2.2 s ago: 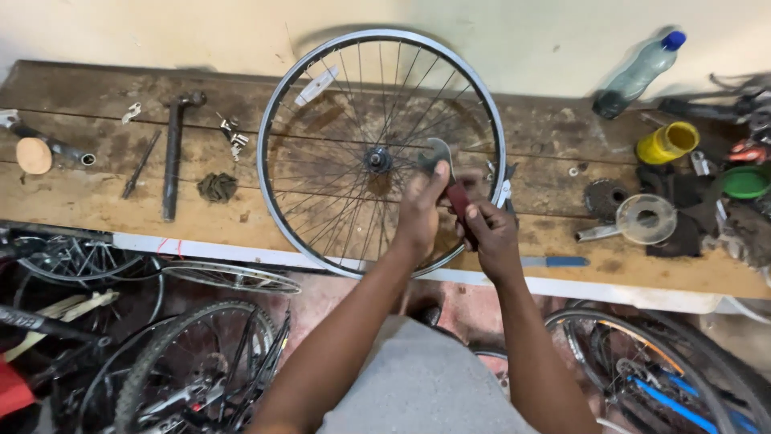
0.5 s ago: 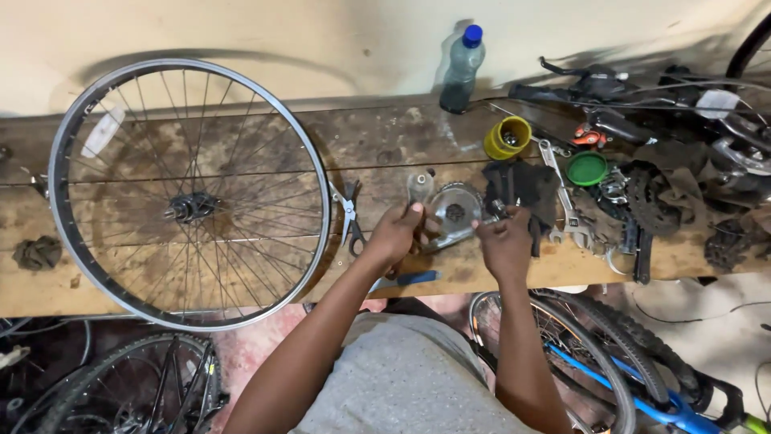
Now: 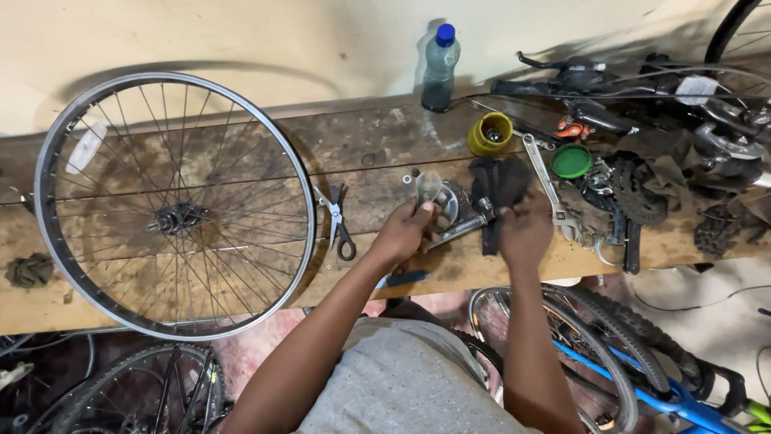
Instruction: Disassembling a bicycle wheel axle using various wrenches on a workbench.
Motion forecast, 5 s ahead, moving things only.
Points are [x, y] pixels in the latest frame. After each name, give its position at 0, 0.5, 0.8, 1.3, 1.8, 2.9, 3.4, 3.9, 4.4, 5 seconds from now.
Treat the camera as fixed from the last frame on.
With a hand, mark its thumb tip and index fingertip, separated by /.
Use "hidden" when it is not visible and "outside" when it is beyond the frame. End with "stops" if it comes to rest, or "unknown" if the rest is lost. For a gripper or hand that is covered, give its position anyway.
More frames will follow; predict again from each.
red-handled cone wrench: [425, 212] [411, 211] [415, 212] [429, 214] [387, 227] [115, 270] [109, 261] [127, 249] stops
small silver open-end wrench: hidden [535, 198] [535, 198] [521, 214] [519, 210] [225, 264] [213, 278] [235, 273] [144, 263] [132, 234]
black rag: [508, 184] [454, 204] [460, 210] stops
left hand: [432, 202]/[436, 209] [429, 198]/[411, 202] [427, 204]/[432, 207] [437, 213]/[442, 202] [394, 221]/[392, 206] [127, 279]/[119, 257] [114, 268]/[116, 239] [132, 261]/[122, 235] [128, 258]/[126, 237] [140, 256]/[135, 235]
right hand: [504, 214]/[527, 193] [457, 219]/[455, 211] [532, 223]/[540, 213] [516, 221]/[533, 231] [520, 225]/[518, 231] [243, 256]/[249, 248] [238, 271]/[241, 260] [262, 264]/[272, 269] [185, 243]/[194, 255] [171, 221]/[176, 226]

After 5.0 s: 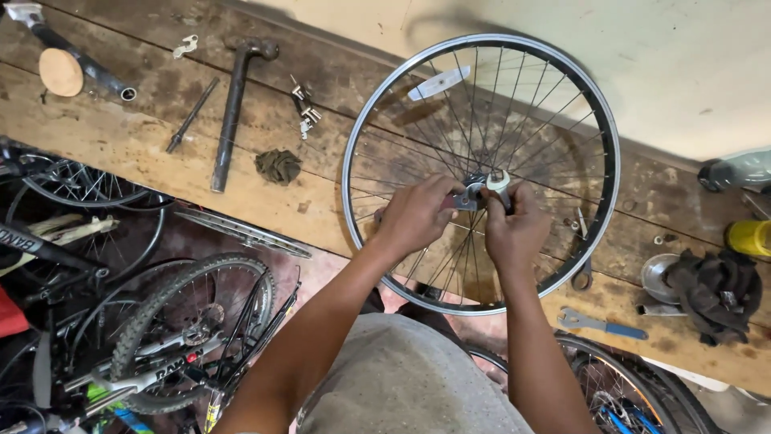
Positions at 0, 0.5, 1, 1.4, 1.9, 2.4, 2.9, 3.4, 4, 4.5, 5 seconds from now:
red-handled cone wrench: [448, 201] [456, 206] [458, 209] [460, 203] [463, 202] [465, 193] [468, 194] [468, 195] [447, 195] stops
small silver open-end wrench: [507, 204] [536, 208] [517, 212] [520, 213] [478, 246] [470, 233] [466, 229] [480, 228] [480, 230] [480, 228] [481, 223]
bicycle wheel with silver rim: [479, 182] [479, 182] [479, 182] [479, 182] [479, 182] [479, 182] [479, 182] [479, 182] [479, 182] [488, 183] [496, 185]
left hand: [456, 215]/[462, 194] [459, 220]/[465, 198] [466, 220]/[474, 197] [468, 212]/[475, 192] [463, 210]/[473, 195] [450, 206]/[474, 190] [449, 198]/[473, 192] [455, 208]/[475, 193] [428, 197]/[426, 190] [427, 192]/[424, 186] [427, 183]/[425, 181]
right hand: [491, 194]/[500, 202] [525, 190]/[524, 208] [495, 203]/[505, 203] [506, 201]/[517, 198] [486, 233]/[473, 233] [489, 216]/[472, 213] [488, 212]/[471, 208] [496, 209]/[477, 210] [493, 209]/[472, 211] [493, 208]/[465, 212] [526, 198]/[461, 222]

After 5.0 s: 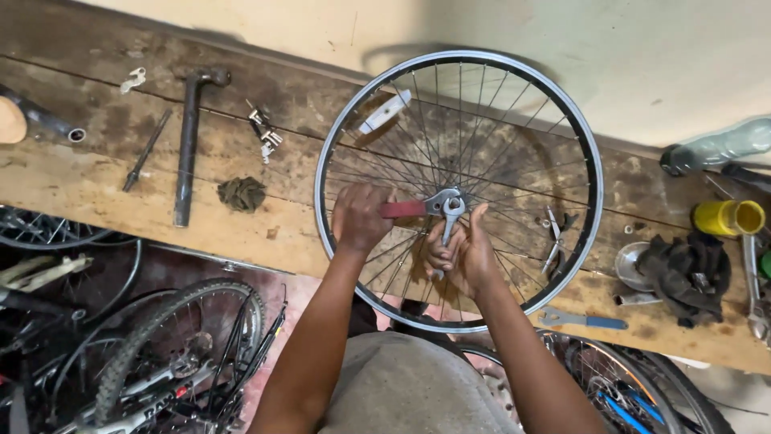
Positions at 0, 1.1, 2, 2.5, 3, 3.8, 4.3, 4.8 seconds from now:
small silver open-end wrench: [446, 237] [456, 231] [453, 233] [456, 228] [514, 223] [432, 246] [416, 234] [440, 243]
left hand: [392, 198]/[389, 197] [397, 199]/[390, 203] [391, 201]/[390, 198] [396, 200]/[389, 200] [377, 189]/[378, 195] [386, 199]/[377, 198] stops
right hand: [488, 208]/[426, 238] [475, 192]/[448, 244] [475, 209]/[453, 251] [471, 204]/[459, 248] [509, 223]/[506, 237] [438, 233]/[430, 228] [419, 226]/[421, 219] [438, 226]/[432, 227]

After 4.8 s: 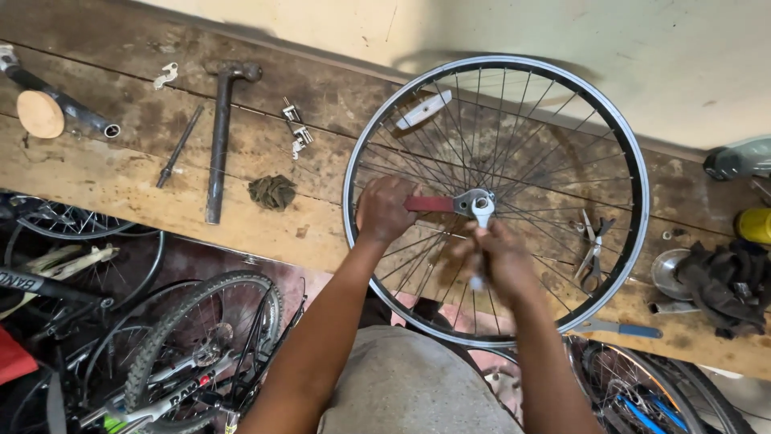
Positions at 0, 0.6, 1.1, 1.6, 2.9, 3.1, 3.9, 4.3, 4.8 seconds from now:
small silver open-end wrench: [479, 245] [495, 263] [509, 233] [486, 213] [498, 219] [495, 217] [491, 214] [507, 219] [489, 225]
left hand: [419, 194]/[410, 197] [417, 207]/[410, 199] [422, 215]/[413, 199] stops
right hand: [478, 227]/[471, 228] [471, 254]/[475, 250] [476, 224]/[492, 219] [471, 215]/[478, 201] [457, 224]/[481, 194] [460, 228]/[481, 197] [459, 226]/[484, 203] [468, 225]/[492, 201] [450, 231]/[475, 191]

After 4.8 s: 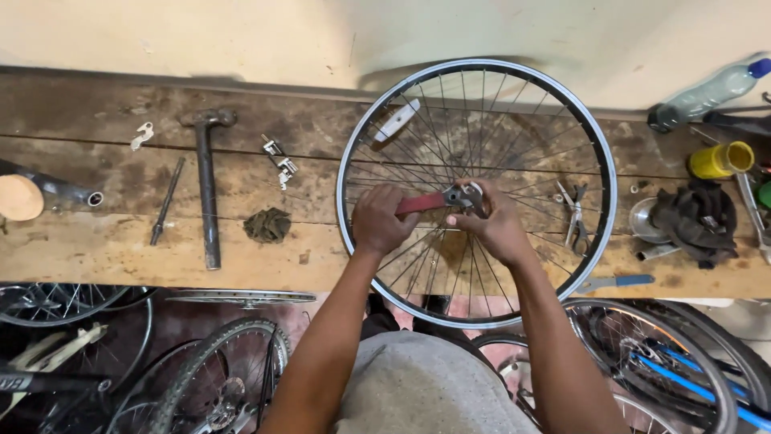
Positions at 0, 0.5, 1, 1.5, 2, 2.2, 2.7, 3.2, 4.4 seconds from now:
small silver open-end wrench: [481, 207] [479, 203] [481, 199] [478, 199] [479, 197] [502, 199] [494, 198] [497, 196] [506, 218]
right hand: [447, 221]/[461, 180] [447, 223]/[459, 186] [449, 223]/[460, 177] [447, 219]/[455, 179] [450, 214]/[454, 178] [470, 209]/[473, 172] [456, 215]/[461, 171] [461, 210]/[468, 168] [473, 230]/[481, 186]

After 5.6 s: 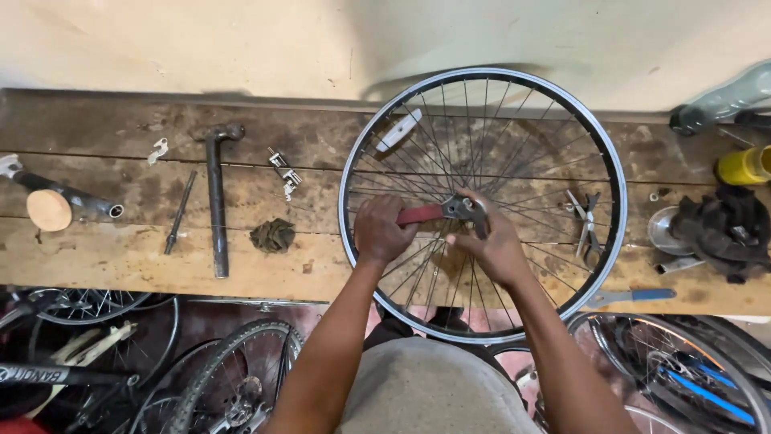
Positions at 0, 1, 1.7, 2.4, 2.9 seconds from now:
small silver open-end wrench: [482, 227] [504, 234] [496, 239] [505, 250] [495, 253]
left hand: [414, 218]/[404, 214] [412, 218]/[403, 214] [414, 220]/[403, 213] [414, 220]/[408, 209] [426, 240]/[413, 222]
right hand: [446, 238]/[458, 191] [468, 242]/[480, 198] [461, 252]/[478, 203] [476, 248]/[484, 250] [469, 256]/[467, 243]

